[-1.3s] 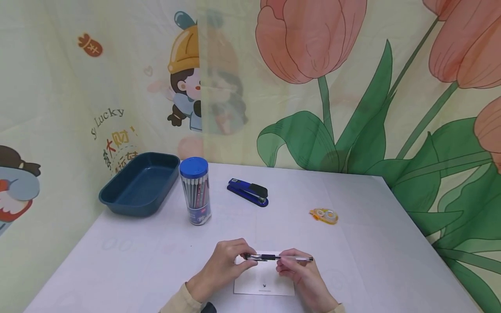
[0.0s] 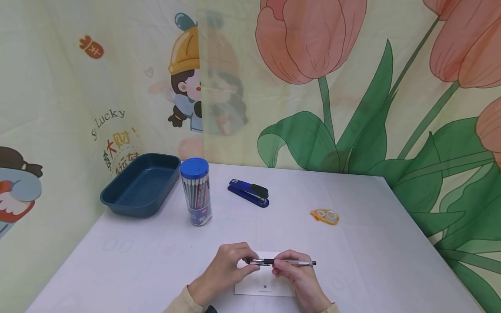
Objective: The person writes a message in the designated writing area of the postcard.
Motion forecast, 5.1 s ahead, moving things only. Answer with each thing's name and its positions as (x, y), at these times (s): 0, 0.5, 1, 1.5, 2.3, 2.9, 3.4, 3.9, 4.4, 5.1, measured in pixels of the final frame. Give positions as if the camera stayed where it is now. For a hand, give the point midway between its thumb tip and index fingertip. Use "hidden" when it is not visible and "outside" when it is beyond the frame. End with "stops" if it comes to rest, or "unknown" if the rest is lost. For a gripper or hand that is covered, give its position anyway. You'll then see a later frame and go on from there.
black and clear gel pen: (284, 262) (288, 260) (293, 260) (299, 259) stops
clear pen cap with black clip: (254, 261) (251, 258) (245, 257) (238, 252) (226, 244) (219, 245) (217, 247) (218, 247) (218, 248) hidden
left hand: (258, 265) (254, 263) (247, 261) (238, 255) (226, 246) (218, 247) (215, 250) (214, 251) (214, 252) (230, 253)
right hand: (273, 260) (277, 260) (280, 261) (287, 258) (287, 260) stops

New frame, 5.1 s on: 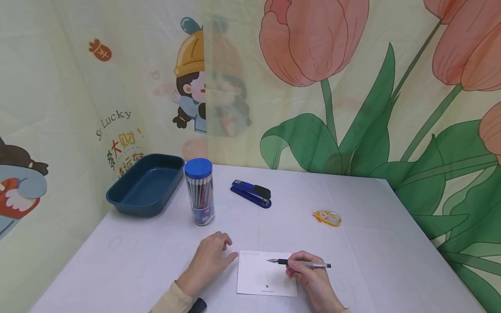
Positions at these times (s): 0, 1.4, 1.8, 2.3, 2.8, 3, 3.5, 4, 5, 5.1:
left hand: (233, 253) (242, 275) (244, 276) (247, 277) (247, 277) stops
right hand: (287, 262) (289, 263) (289, 262) (289, 262) (289, 262) (284, 257) (279, 250) (289, 260) (284, 262) (284, 261)

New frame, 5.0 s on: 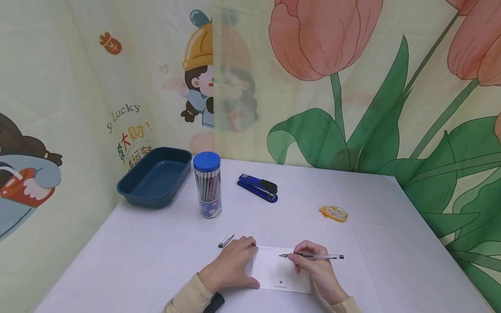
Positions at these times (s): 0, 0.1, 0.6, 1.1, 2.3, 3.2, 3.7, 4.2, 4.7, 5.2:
black and clear gel pen: (312, 256) (312, 256) (307, 255) (305, 254) (297, 250) (291, 251) (287, 251) stops
right hand: (290, 256) (290, 256) (284, 254) (282, 254) (276, 253) (271, 253) (268, 255) stops

